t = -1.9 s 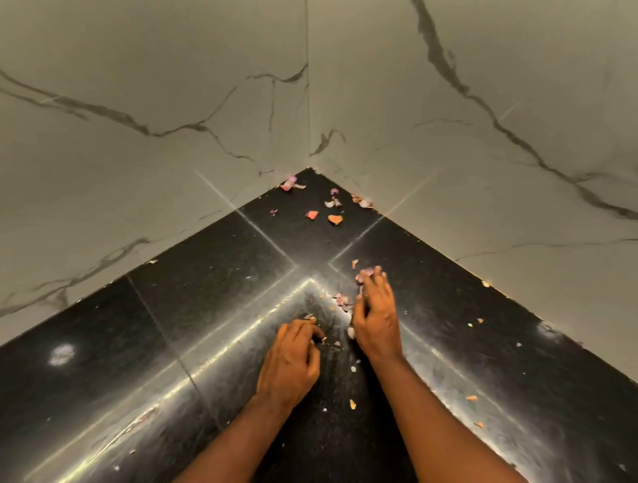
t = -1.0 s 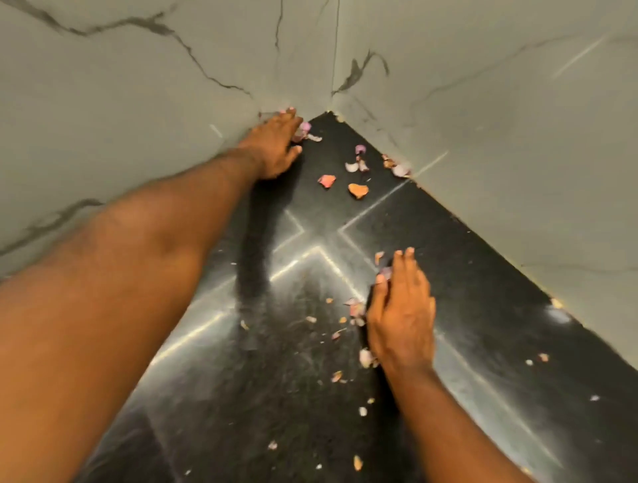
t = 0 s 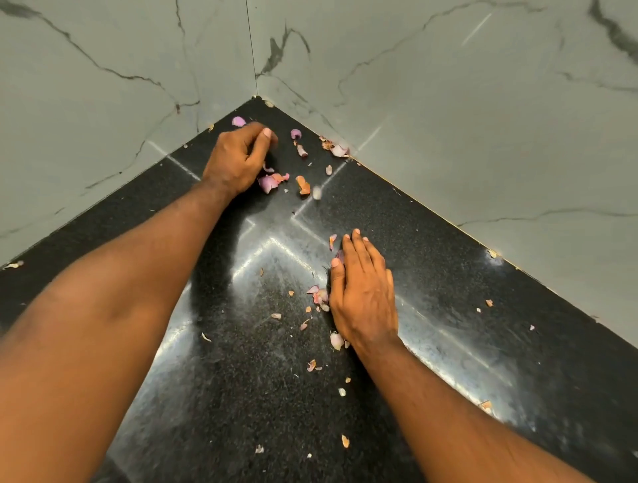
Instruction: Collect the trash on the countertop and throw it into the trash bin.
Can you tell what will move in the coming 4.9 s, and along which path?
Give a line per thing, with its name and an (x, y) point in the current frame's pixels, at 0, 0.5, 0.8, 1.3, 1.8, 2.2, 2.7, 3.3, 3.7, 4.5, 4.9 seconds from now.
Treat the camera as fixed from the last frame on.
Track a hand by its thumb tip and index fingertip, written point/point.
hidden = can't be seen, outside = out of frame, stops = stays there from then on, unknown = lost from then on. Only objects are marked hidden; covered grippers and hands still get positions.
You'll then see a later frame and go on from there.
pink onion peels: (287, 179) (302, 196) (316, 206) (310, 207) (310, 207) (318, 212) (336, 227) (334, 225) (322, 277) (311, 306) (309, 304)
left hand: (268, 129)/(275, 135) (303, 120)/(293, 119) (344, 134)/(345, 169) (286, 116)/(280, 121) (270, 128)/(276, 149) (334, 152)/(340, 182) (394, 174)/(381, 188) (331, 194)/(329, 193) (336, 217)/(344, 230) (281, 233)/(310, 238) (275, 225)/(308, 238)
right hand: (339, 260)/(348, 236) (339, 260)/(349, 235) (339, 259)/(348, 236) (341, 260)/(348, 233) (340, 259)/(347, 235) (340, 258)/(346, 233) (343, 257)/(349, 235) (348, 259)/(350, 244) (355, 258)/(370, 233) (363, 253)/(382, 228) (367, 234)/(396, 218)

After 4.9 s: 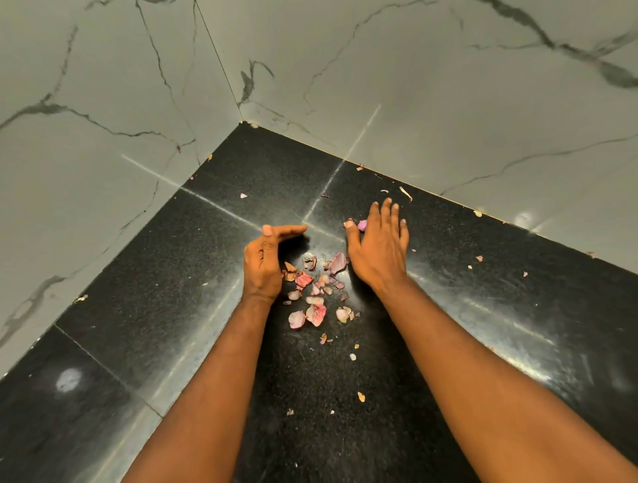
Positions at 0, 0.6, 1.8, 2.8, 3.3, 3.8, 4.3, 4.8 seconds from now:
pink onion peels: (314, 289) (313, 293) (313, 318) (370, 313) (424, 377) (465, 416) (449, 430) (432, 431)
left hand: (269, 226)/(301, 232) (244, 223)/(289, 230) (233, 222)/(280, 229) (330, 281)/(327, 252) (365, 380)/(372, 341) (367, 387)/(375, 350) (326, 388)/(327, 377) (373, 438)/(373, 432)
right hand: (353, 219)/(379, 200) (328, 247)/(342, 219) (293, 313)/(297, 276) (360, 299)/(373, 313) (414, 356)/(407, 352) (453, 391)/(454, 375) (435, 404)/(437, 393) (422, 405)/(420, 391)

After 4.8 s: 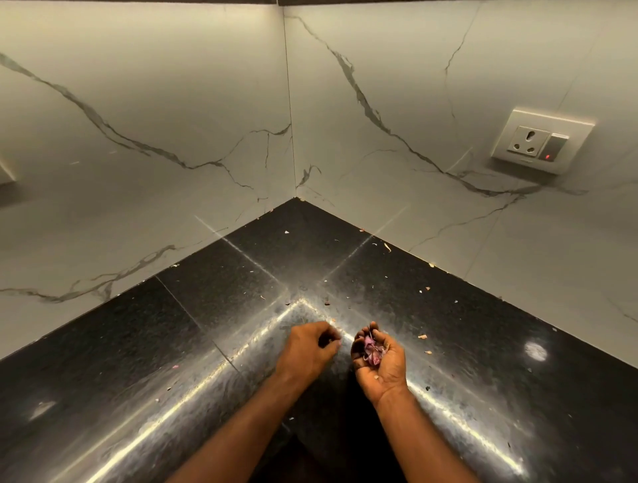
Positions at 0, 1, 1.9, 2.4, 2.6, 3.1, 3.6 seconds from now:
pink onion peels: (372, 350) (375, 363) (374, 404) outside outside outside outside
left hand: (336, 345)/(337, 341) (332, 345)/(321, 321) (364, 413)/(369, 398) outside outside outside outside
right hand: (368, 333)/(368, 324) (378, 339)/(373, 341) (375, 374)/(369, 379) (319, 456)/outside outside outside outside

